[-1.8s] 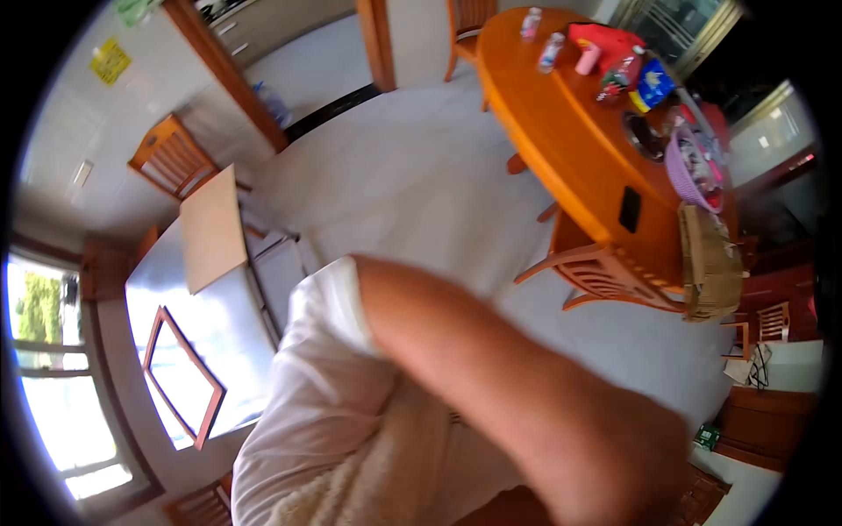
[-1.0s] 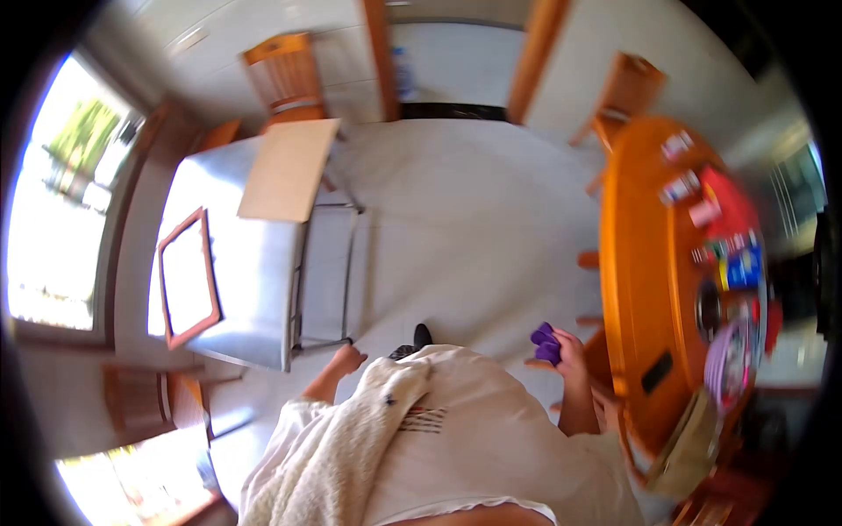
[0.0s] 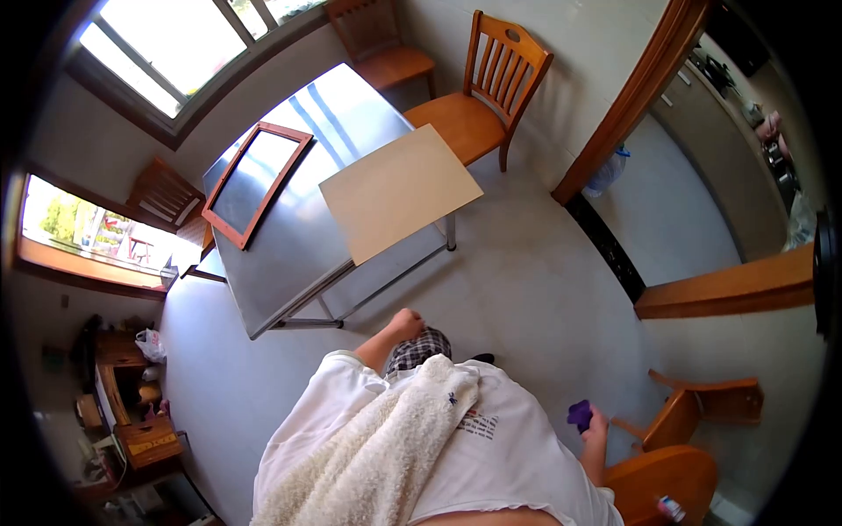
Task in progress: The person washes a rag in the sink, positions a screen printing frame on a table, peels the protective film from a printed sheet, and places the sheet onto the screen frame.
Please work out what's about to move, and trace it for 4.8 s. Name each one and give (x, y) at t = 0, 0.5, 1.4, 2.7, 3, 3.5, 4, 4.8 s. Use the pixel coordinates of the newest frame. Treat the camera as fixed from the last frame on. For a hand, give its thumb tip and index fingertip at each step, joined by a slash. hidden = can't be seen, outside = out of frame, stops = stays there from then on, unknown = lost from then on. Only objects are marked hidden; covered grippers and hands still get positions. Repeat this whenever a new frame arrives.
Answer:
purple rag: (579, 416) (650, 302) (712, 110) (605, 9) outside outside outside outside
left hand: (421, 324)/(416, 329) (485, 255)/(480, 255) (711, 106)/(714, 117) (601, 17)/(603, 21) (577, 7)/(579, 10) (569, 9)/(571, 11) outside outside
right hand: (591, 406)/(585, 405) (661, 297)/(656, 292) (713, 112)/(711, 108) (603, 5)/(601, 6) outside outside outside outside

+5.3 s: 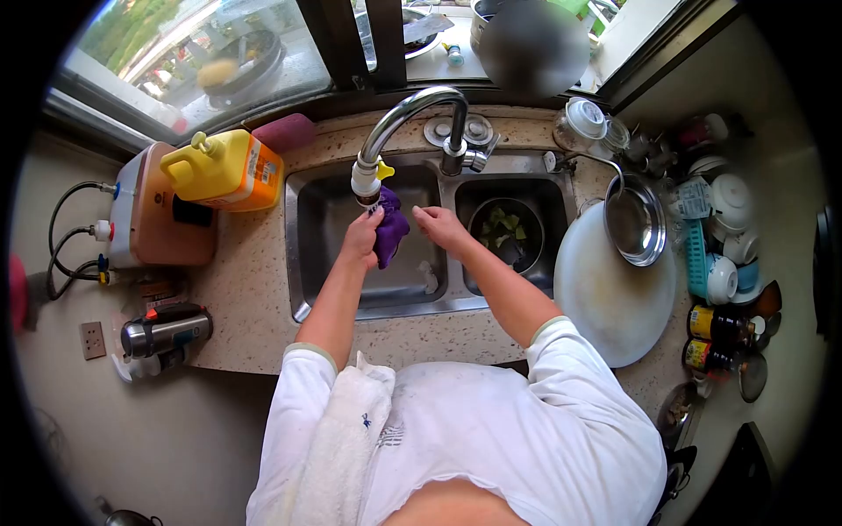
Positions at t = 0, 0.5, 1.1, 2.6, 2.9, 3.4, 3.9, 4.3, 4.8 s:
purple rag: (389, 227) (362, 244) (376, 222) (365, 224) (374, 217) (374, 228) (370, 225) (365, 223) (375, 224)
left hand: (383, 211)/(390, 207) (358, 237)/(360, 235) (369, 206)/(371, 197) (350, 222)/(347, 226) (352, 200)/(374, 204) (354, 210)/(370, 204) (353, 216)/(362, 215) (336, 202)/(339, 203) (357, 217)/(358, 207)
right hand: (416, 212)/(417, 213) (376, 195)/(369, 198) (380, 191)/(378, 186) (370, 191)/(364, 184) (358, 245)/(359, 235) (387, 204)/(383, 213) (377, 205)/(372, 198) (385, 205)/(393, 186) (383, 211)/(382, 202)

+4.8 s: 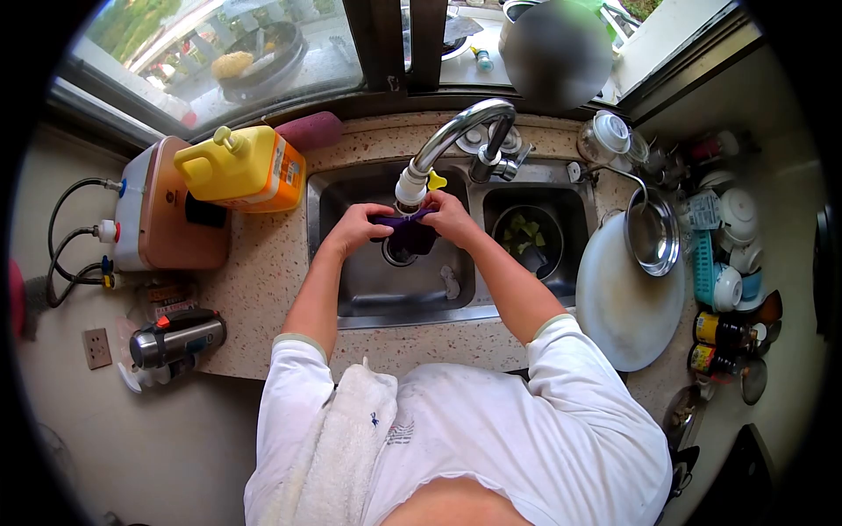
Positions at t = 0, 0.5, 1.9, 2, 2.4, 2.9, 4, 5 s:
purple rag: (408, 231) (406, 260) (398, 221) (406, 244) (406, 233) (400, 229) (404, 233) (405, 225)
left hand: (390, 224)/(390, 213) (388, 215)/(406, 215) (394, 216)/(406, 219) (400, 216)/(410, 224) (376, 226)/(374, 222) (372, 201)/(379, 197) (374, 207)/(369, 211) (372, 212)/(364, 207)
right hand: (417, 219)/(415, 210) (393, 214)/(397, 211) (399, 219)/(405, 217) (413, 210)/(419, 215) (423, 203)/(420, 210) (421, 223)/(424, 209) (428, 208)/(418, 211) (426, 223)/(424, 214)

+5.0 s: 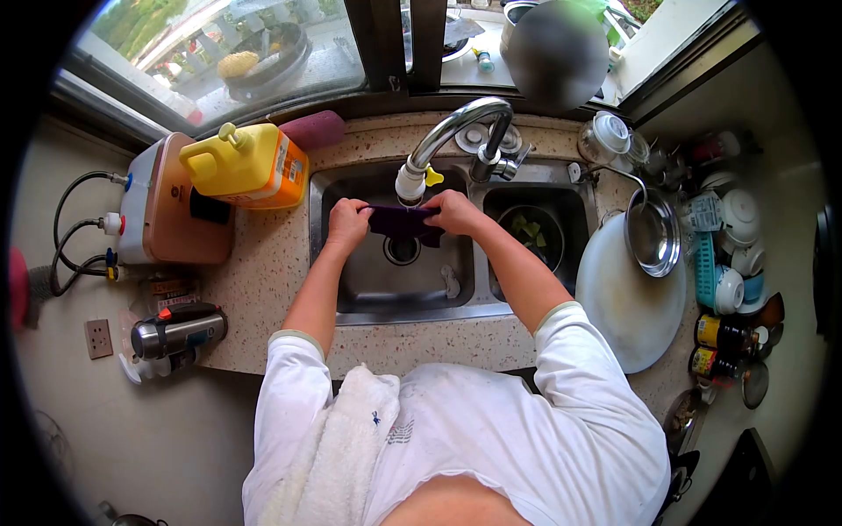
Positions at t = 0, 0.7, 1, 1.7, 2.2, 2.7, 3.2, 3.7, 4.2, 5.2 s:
purple rag: (404, 224) (412, 258) (404, 225) (380, 225) (417, 237) (394, 225) (397, 230) (398, 212) (405, 223) (411, 217)
left hand: (372, 211)/(365, 205) (403, 199)/(414, 205) (402, 197)/(406, 197) (391, 214)/(409, 209) (405, 221)/(415, 223) (375, 200)/(393, 198) (375, 210)/(384, 210) (400, 201)/(415, 199) (391, 200)/(399, 198) (392, 224)/(378, 221)
right hand: (425, 221)/(424, 213) (402, 203)/(405, 200) (407, 203)/(405, 200) (385, 212)/(397, 213) (421, 193)/(424, 199) (412, 235)/(409, 226) (404, 201)/(400, 202) (401, 200)/(409, 197) (403, 206)/(396, 197) (420, 185)/(415, 174)

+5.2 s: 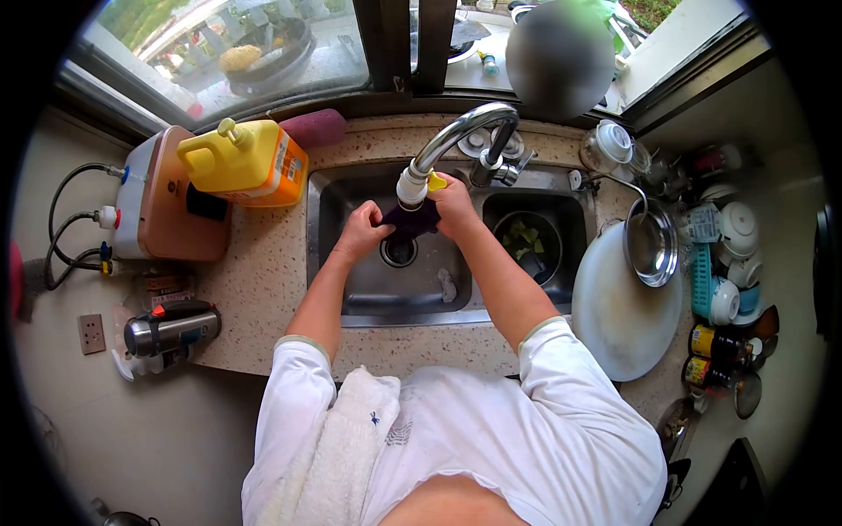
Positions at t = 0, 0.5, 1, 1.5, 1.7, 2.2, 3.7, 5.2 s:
purple rag: (410, 221) (428, 214) (411, 220) (402, 221) (403, 219) (411, 220) (392, 220) (394, 240)
left hand: (390, 228)/(376, 224) (411, 229)/(417, 218) (396, 202)/(399, 193) (378, 200)/(375, 202) (371, 195)/(361, 197) (383, 228)/(384, 205) (384, 216)/(400, 212) (389, 220)/(388, 218)
right hand: (421, 189)/(415, 178) (431, 175)/(421, 165) (440, 185)/(442, 194) (434, 198)/(441, 196) (428, 205)/(431, 186) (435, 207)/(432, 196) (383, 228)/(395, 230) (482, 198)/(482, 210)

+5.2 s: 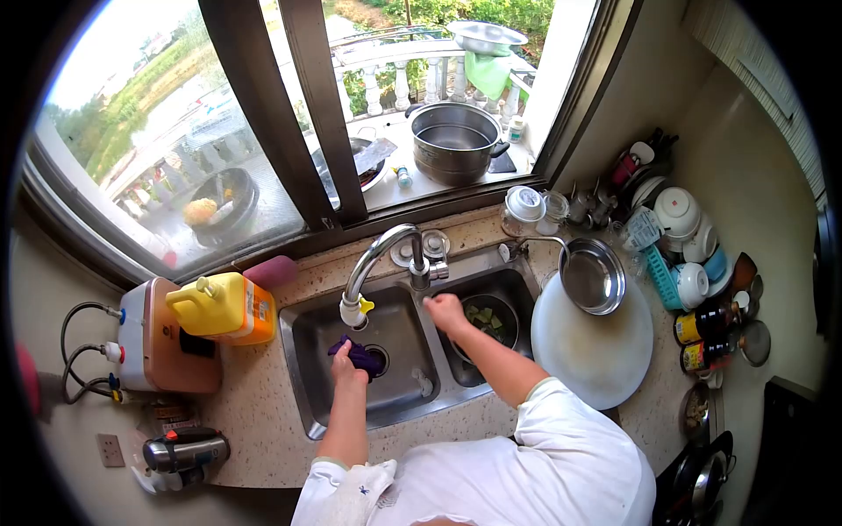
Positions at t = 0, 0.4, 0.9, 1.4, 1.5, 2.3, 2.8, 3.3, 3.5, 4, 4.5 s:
purple rag: (358, 356) (377, 359) (352, 385) (361, 389) (361, 388) (366, 416) (363, 383) (357, 383) (354, 383) (330, 429) outside
left hand: (349, 340)/(348, 339) (368, 354)/(368, 354) (342, 352)/(348, 351) (364, 353)/(366, 355) (362, 348)/(364, 352) (324, 372)/(336, 379) (349, 345)/(354, 356) (344, 364)/(344, 368) (341, 361)/(344, 370) (330, 430)/(323, 419) outside
right hand: (419, 303)/(424, 312) (383, 357)/(381, 357) (360, 390)/(365, 379) (360, 408)/(361, 403) (361, 405)/(361, 399) (364, 409)/(353, 419) (355, 399)/(359, 393) (364, 407)/(370, 402) (359, 401)/(369, 383) (350, 436)/(344, 426) outside

